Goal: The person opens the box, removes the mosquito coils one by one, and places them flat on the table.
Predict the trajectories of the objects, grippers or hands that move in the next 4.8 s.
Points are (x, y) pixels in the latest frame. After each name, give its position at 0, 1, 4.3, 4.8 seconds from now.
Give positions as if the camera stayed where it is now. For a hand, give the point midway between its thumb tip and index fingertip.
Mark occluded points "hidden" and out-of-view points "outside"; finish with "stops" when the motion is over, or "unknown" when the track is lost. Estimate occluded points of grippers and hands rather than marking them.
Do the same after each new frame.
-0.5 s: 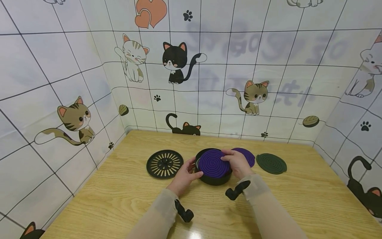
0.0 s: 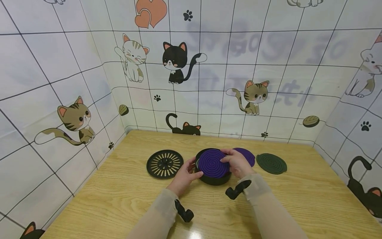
purple mosquito coil: (214, 163) (214, 161) hidden (302, 169)

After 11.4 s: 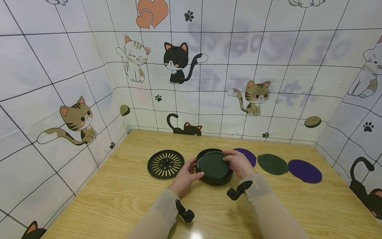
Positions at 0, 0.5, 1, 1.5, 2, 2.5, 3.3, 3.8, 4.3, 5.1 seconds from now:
dark green mosquito coil: (214, 164) (213, 163) (214, 163) (219, 161) (237, 164) (251, 167) (253, 178) (250, 181) stops
right hand: (226, 155) (225, 155) (226, 155) (233, 154) (250, 156) (265, 162) (263, 172) (261, 175) (267, 174) (270, 174)

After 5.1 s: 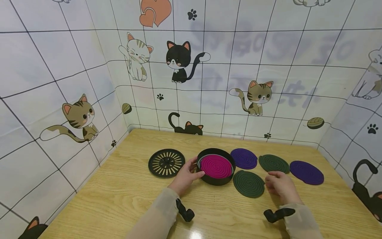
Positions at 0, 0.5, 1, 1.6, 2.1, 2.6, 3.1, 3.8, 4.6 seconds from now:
right hand: (271, 175) (255, 160) (228, 149) (219, 153) (220, 155) (222, 151) (226, 151) (226, 154) (225, 156)

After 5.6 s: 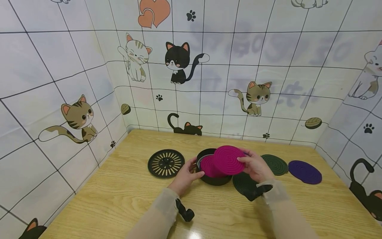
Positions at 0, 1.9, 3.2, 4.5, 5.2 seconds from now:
pink mosquito coil: (230, 160) (285, 188) (283, 192) stops
right hand: (239, 154) (295, 182) unknown

